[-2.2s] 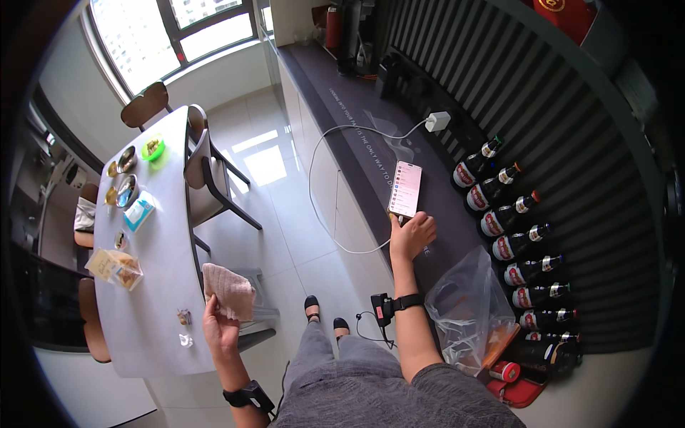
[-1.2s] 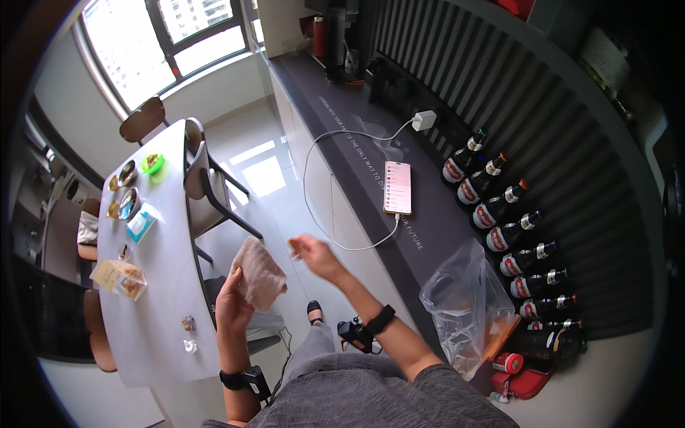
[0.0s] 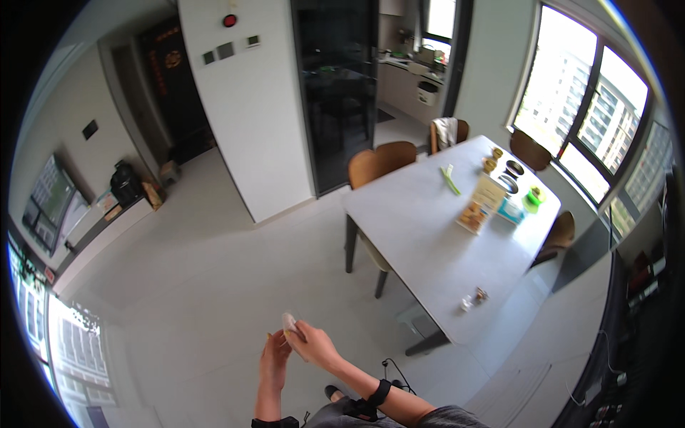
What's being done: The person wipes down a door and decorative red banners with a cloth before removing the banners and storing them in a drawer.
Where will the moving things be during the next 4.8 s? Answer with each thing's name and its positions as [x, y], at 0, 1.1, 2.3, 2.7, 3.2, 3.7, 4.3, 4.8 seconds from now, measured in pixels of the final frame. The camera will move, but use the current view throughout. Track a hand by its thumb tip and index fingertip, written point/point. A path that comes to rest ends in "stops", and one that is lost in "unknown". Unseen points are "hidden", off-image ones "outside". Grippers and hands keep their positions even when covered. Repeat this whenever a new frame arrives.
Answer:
pinkish-beige cleaning cloth: [290, 325] [155, 198] [160, 123] [173, 108] [183, 95] [184, 89] [189, 82] [189, 83]
left hand: [270, 337]/[287, 337] [158, 189]/[157, 191] [157, 122]/[157, 123] [170, 106]/[170, 109] [171, 100]/[172, 101] [170, 97]/[171, 97] [177, 83]/[178, 84] [179, 80]/[179, 80]
right hand: [288, 335]/[293, 337] [161, 186]/[155, 193] [162, 118]/[160, 124] [175, 104]/[173, 108] [186, 92]/[184, 94] [188, 85]/[186, 87] [191, 79]/[190, 81] [190, 81]/[190, 83]

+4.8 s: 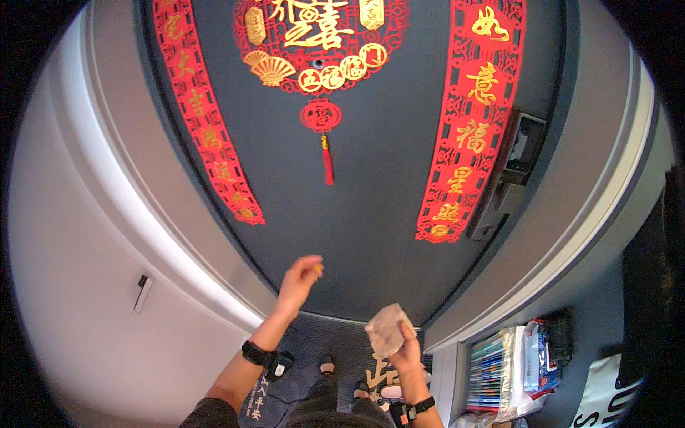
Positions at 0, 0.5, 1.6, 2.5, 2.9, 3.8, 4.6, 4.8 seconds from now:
pinkish-beige cleaning cloth: [387, 331] [382, 233] [362, 148] [354, 143] [326, 133] [316, 121] [289, 202] [323, 172]
red lantern pendant with tassel: [322, 132] [327, 129] [293, 127] [283, 122] [277, 112] [287, 54] [309, 114] [312, 127]
left hand: [318, 269]/[319, 261] [326, 149]/[319, 147] [271, 134]/[279, 133] [252, 127]/[262, 124] [245, 112]/[257, 104] [229, 36]/[249, 30] [246, 91]/[258, 91] [253, 117]/[263, 117]
right hand: [405, 323]/[394, 315] [386, 231]/[384, 220] [339, 169]/[343, 145] [342, 161]/[334, 141] [300, 146]/[298, 130] [298, 133]/[295, 108] [291, 210]/[272, 201] [322, 192]/[308, 177]

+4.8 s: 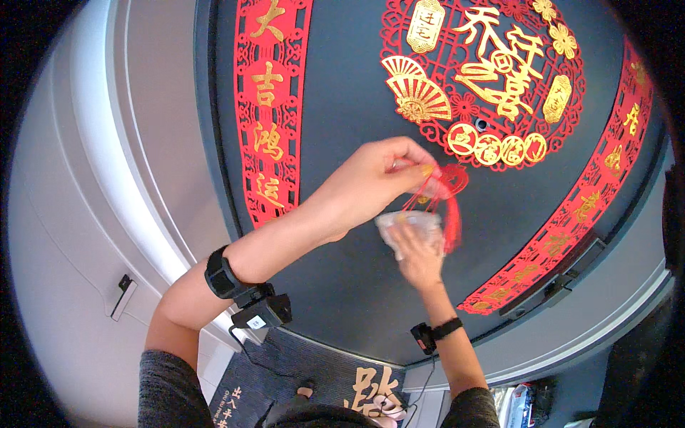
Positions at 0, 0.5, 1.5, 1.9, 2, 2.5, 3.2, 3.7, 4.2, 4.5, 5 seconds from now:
pinkish-beige cleaning cloth: [409, 229] [404, 290] [357, 280] [357, 169] [346, 175] [314, 229] [302, 274] [293, 239] [326, 116] [322, 117] [311, 194]
red couplet banner reading 进宅大吉鸿运开: [268, 116] [268, 116] [268, 116] [268, 116] [268, 116] [273, 101] [257, 115] [247, 114] [248, 87] [262, 79] [277, 98]
left hand: [428, 170]/[436, 174] [379, 298]/[378, 263] [254, 324]/[251, 302] [235, 245]/[241, 231] [227, 234]/[234, 222] [243, 207]/[237, 192] [229, 224]/[231, 224] [224, 240]/[225, 242] [227, 242]/[228, 241] [240, 240]/[240, 235] [231, 155]/[244, 147]
right hand: [400, 251]/[390, 230] [399, 297]/[383, 283] [356, 286]/[341, 269] [347, 190]/[334, 154] [341, 194]/[328, 160] [332, 249]/[317, 226] [324, 256]/[328, 263] [302, 189]/[298, 190] [309, 47]/[303, 62] [299, 67]/[298, 67] [308, 147]/[305, 149]

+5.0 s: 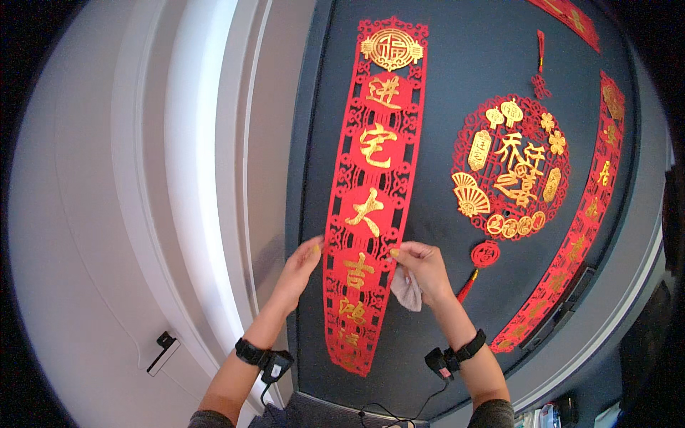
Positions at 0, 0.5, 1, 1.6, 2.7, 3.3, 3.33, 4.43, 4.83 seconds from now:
pinkish-beige cleaning cloth: [407, 287] [409, 354] outside hidden hidden hidden hidden hidden hidden
red couplet banner reading 进宅大吉鸿运开: [368, 207] [379, 251] [411, 342] outside hidden hidden hidden hidden hidden
left hand: [319, 250]/[323, 242] [348, 225]/[353, 223] [397, 321]/[403, 312] outside unknown
right hand: [395, 249]/[392, 251] [397, 325]/[393, 324] [427, 406]/[423, 402] unknown

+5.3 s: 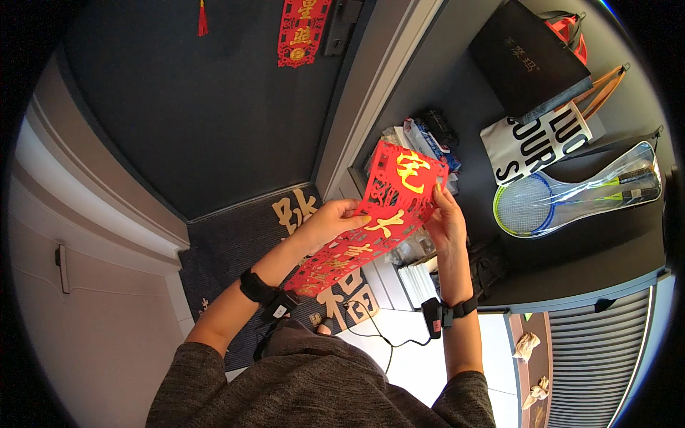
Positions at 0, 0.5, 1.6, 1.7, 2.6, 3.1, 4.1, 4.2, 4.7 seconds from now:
red couplet banner reading 进宅大吉鸿运开: [383, 217] [370, 230] [357, 238] [359, 237] [365, 202] [376, 172] [398, 163] [400, 155] [403, 167]
left hand: [368, 211]/[373, 213] [354, 213]/[362, 205] [344, 220]/[351, 201] [346, 228]/[355, 206] [324, 165]/[332, 171] [380, 182]/[381, 190] [323, 186]/[322, 166] [337, 186]/[339, 173] [347, 186]/[343, 198]
right hand: [437, 188]/[430, 178] [421, 197]/[413, 193] [418, 209]/[411, 202] [423, 208]/[416, 219] [395, 211]/[390, 202] [379, 217]/[414, 182] [470, 145]/[464, 135] [469, 141]/[463, 130] [475, 143]/[465, 138]

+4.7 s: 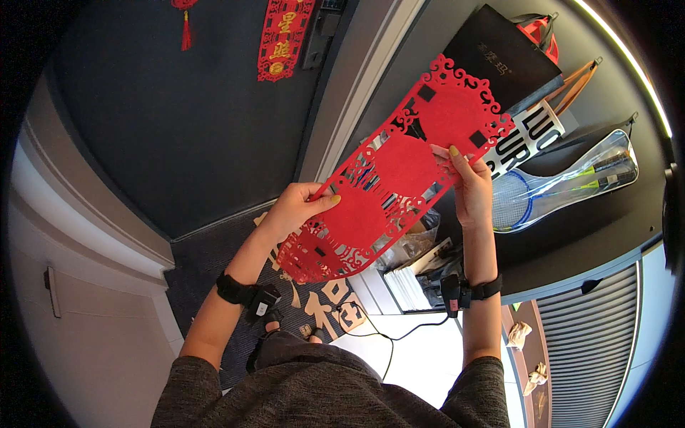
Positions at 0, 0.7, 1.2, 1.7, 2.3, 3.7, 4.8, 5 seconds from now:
red couplet banner reading 进宅大吉鸿运开: [391, 177] [373, 219] [376, 217] [387, 217] [392, 213] [377, 150] [354, 163] [366, 180]
left hand: [338, 198]/[335, 209] [350, 198]/[357, 197] [370, 199]/[372, 195] [366, 198]/[369, 192] [368, 197]/[371, 191] [379, 81]/[376, 79] [313, 68]/[314, 64] [323, 102]/[324, 100]
right hand: [457, 150]/[447, 146] [447, 193]/[433, 166] [449, 209]/[429, 186] [467, 192]/[444, 175] [456, 196]/[446, 187] [391, 245]/[384, 229] [415, 264]/[409, 259] [432, 255]/[425, 248]

